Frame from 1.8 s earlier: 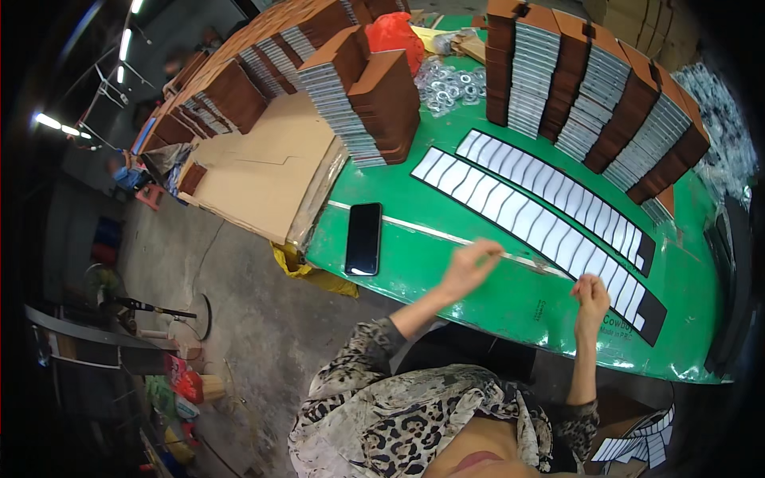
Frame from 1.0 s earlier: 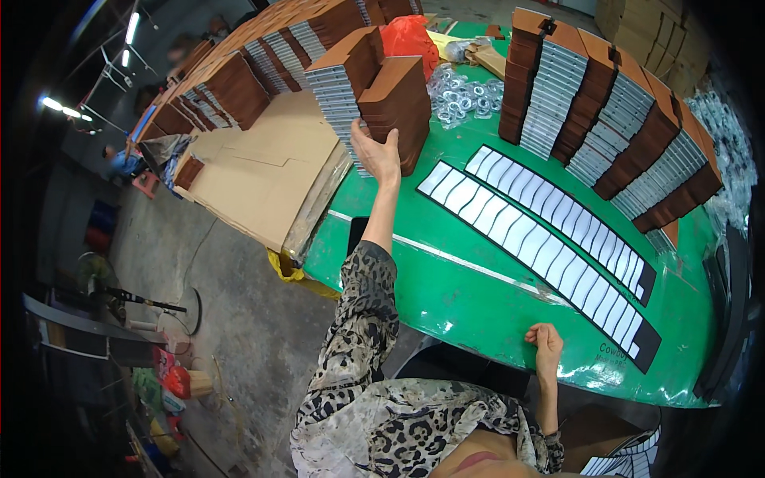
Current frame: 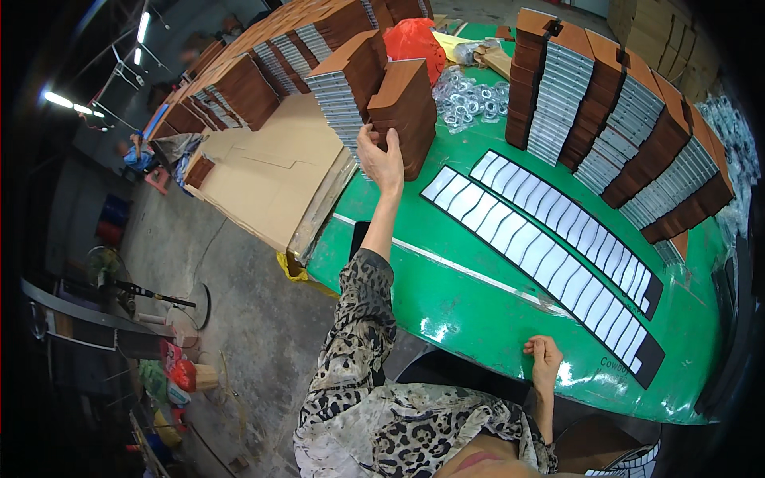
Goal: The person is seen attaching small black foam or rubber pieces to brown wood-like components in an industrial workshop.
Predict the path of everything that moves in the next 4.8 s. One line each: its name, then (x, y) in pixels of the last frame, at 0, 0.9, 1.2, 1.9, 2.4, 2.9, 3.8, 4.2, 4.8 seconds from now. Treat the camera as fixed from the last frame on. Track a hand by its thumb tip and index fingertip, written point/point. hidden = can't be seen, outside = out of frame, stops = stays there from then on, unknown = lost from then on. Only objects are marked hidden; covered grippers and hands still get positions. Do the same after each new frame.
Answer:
long white backing strip with black foam pads: (549, 259) (549, 259) (549, 259) (549, 259) (549, 259) (549, 259) (549, 259) (567, 276) (573, 269)
brown wood-like component: hidden hidden hidden hidden (438, 64) (522, 328) (537, 299) stops
brown wood-like component: hidden hidden hidden hidden (437, 101) (506, 343) (535, 310) stops
brown wood-like component: hidden hidden hidden hidden (435, 110) (498, 350) (529, 320) (523, 322) (536, 328)
brown wood-like component: hidden hidden hidden hidden (432, 118) (492, 356) (525, 329) stops
brown wood-like component: hidden hidden hidden hidden (431, 127) (485, 361) (517, 335) stops
left hand: (396, 132)/(367, 127) (409, 131)/(366, 114) (403, 130)/(363, 112) (421, 124)/(379, 102) (418, 147)/(388, 122) (459, 327)/(489, 303) (486, 334)/(499, 275) (487, 344)/(496, 275) (513, 350)/(522, 327)
right hand: (538, 339)/(530, 341) (539, 338)/(531, 340) (539, 336)/(530, 338) (431, 92)/(431, 105) (444, 87)/(435, 92) (541, 345)/(521, 335) (634, 352)/(641, 345) (635, 353)/(641, 343) (644, 345)/(646, 339)

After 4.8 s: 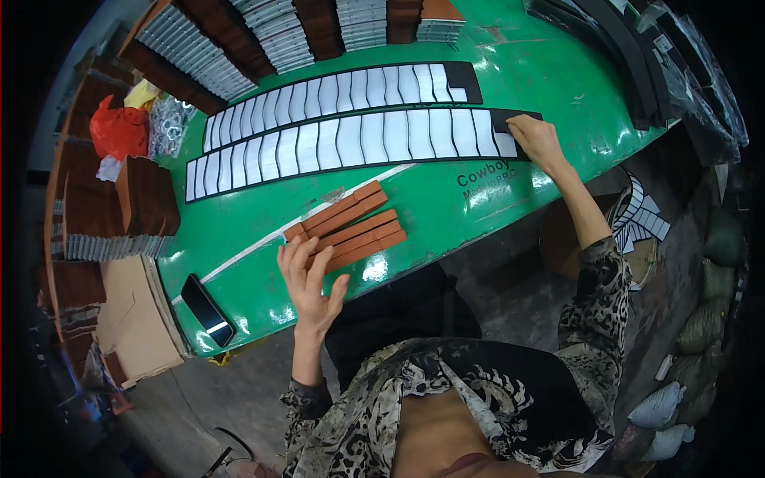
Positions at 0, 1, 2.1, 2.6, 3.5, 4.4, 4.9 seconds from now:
long white backing strip with black foam pads: (365, 139) (323, 149) stops
brown wood-like component: (342, 219) (344, 225) (344, 232) (347, 234) (351, 236) (351, 251) (345, 234)
brown wood-like component: (350, 232) (360, 240) (365, 248) (365, 250) (367, 253) (369, 277) (354, 249)
brown wood-like component: (354, 243) (370, 253) (374, 261) (375, 264) (376, 268) (376, 290) (361, 265)
brown wood-like component: (360, 253) (375, 265) (380, 274) (381, 276) (382, 281) (383, 302) (366, 277)
small black foam pad: (507, 124) (385, 187) (373, 192) (373, 193) (382, 198) (374, 203) (367, 192)
left hand: (347, 273)/(328, 248) (399, 254)/(364, 215) (403, 259)/(366, 218) unknown
right hand: (512, 127)/(510, 119) (389, 193)/(380, 175) (380, 195)/(370, 182) (381, 194)/(370, 181) (401, 200)/(391, 179) (399, 213)/(387, 192) (451, 174)/(447, 150)

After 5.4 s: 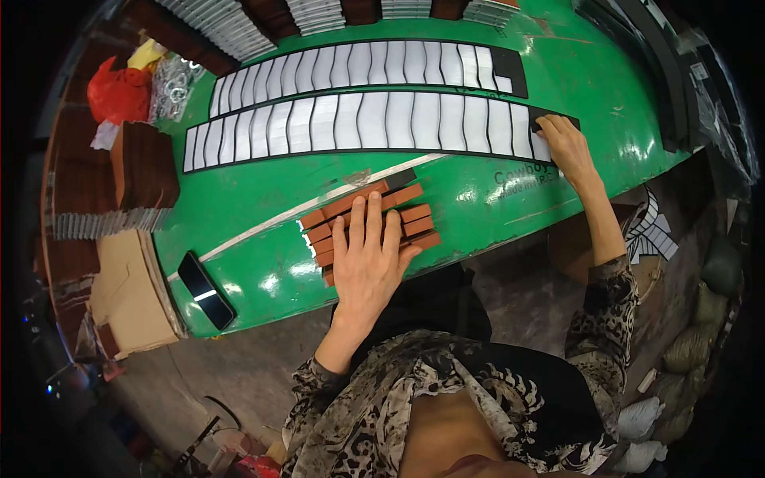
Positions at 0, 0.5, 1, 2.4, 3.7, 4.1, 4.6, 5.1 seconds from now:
small black foam pad: (537, 125) (535, 118) (501, 166) (400, 199) (410, 194) stops
small black foam pad: hidden hidden hidden hidden hidden hidden (532, 121) (507, 177)
right hand: (541, 133)/(540, 121) (545, 127)/(538, 114) (509, 158)/(490, 156) (421, 203)/(415, 187) (445, 201)/(434, 184) (534, 138)/(537, 122) (535, 127)/(533, 117) (513, 169)/(495, 168)

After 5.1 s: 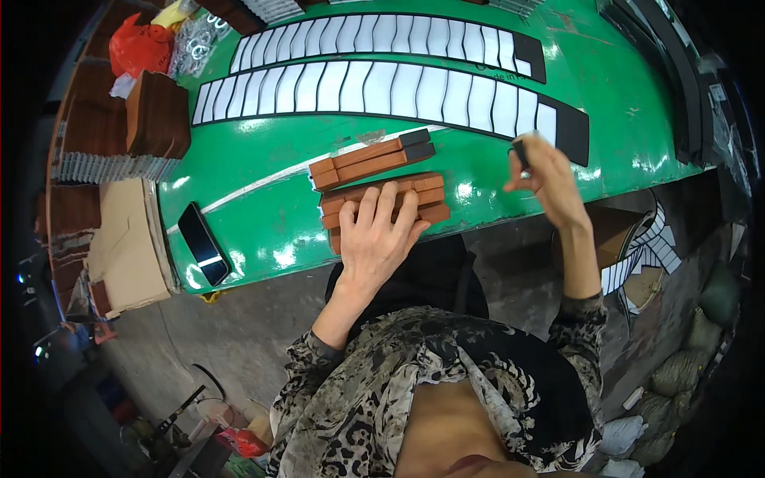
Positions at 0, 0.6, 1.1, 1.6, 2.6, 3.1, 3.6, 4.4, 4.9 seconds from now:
small black foam pad: (521, 154) (441, 183) (433, 179) (431, 178) (433, 178) (434, 178) (430, 179) (431, 175) (429, 172)
right hand: (528, 146)/(510, 144) (447, 193)/(444, 172) (444, 187)/(436, 167) (441, 186)/(435, 168) unknown

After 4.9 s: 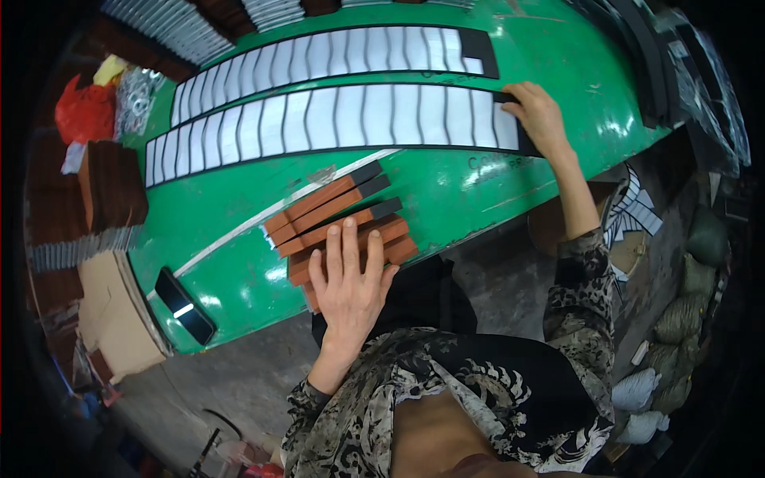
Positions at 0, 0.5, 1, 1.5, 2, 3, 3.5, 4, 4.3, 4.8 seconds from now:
small black foam pad: hidden (511, 91) (520, 112) (399, 227) (389, 226) (386, 225) (385, 226) (392, 218) stops
left hand: (388, 266)/(372, 234) (392, 267)/(376, 241) (386, 260)/(375, 231) (389, 263)/(376, 229) (388, 262)/(378, 230) (387, 262)/(378, 230) (388, 263)/(378, 230) (391, 259)/(387, 229) (386, 262)/(382, 230) (370, 299)/(371, 281)
right hand: (511, 103)/(511, 90) (515, 95)/(507, 84) (529, 104)/(512, 101) (416, 230)/(409, 211) (410, 229)/(402, 212) (407, 226)/(399, 211) (406, 226)/(399, 211) (449, 210)/(448, 199) (526, 148)/(526, 142) (518, 134)/(534, 135)

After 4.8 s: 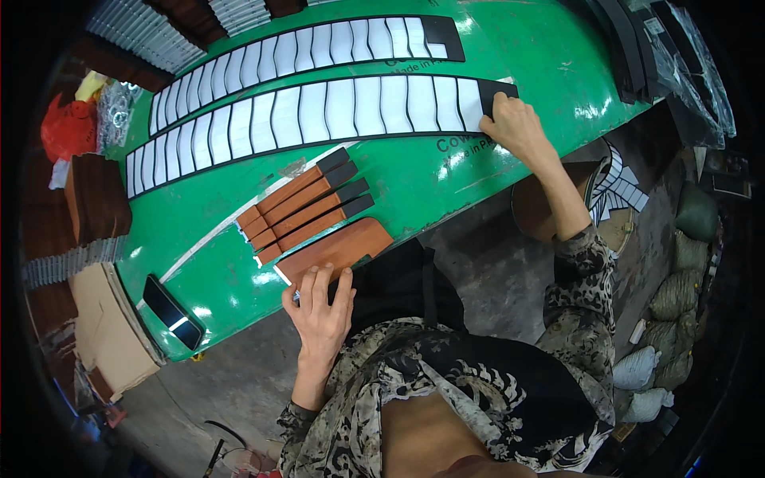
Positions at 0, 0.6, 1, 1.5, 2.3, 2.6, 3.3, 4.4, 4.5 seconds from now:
long white backing strip with black foam pads: (323, 111) (313, 91) (318, 86) (319, 84) (296, 85) (309, 75) (298, 113) stops
small black foam pad: hidden hidden hidden hidden (488, 112) (497, 107) (444, 176) (374, 240) (373, 240)
left hand: (349, 291)/(347, 273) (341, 290)/(340, 273) (340, 289)/(341, 273) (337, 289)/(339, 272) (344, 285)/(342, 259) (338, 281)/(331, 246) (321, 265)/(321, 245) (353, 268)/(359, 245) unknown
right hand: (486, 117)/(503, 116) (506, 99)/(501, 105) (477, 118)/(499, 100) (492, 123)/(488, 107) (490, 115)/(491, 105) (504, 99)/(495, 96) (444, 181)/(433, 166) (385, 243)/(374, 231) (386, 243)/(374, 230)

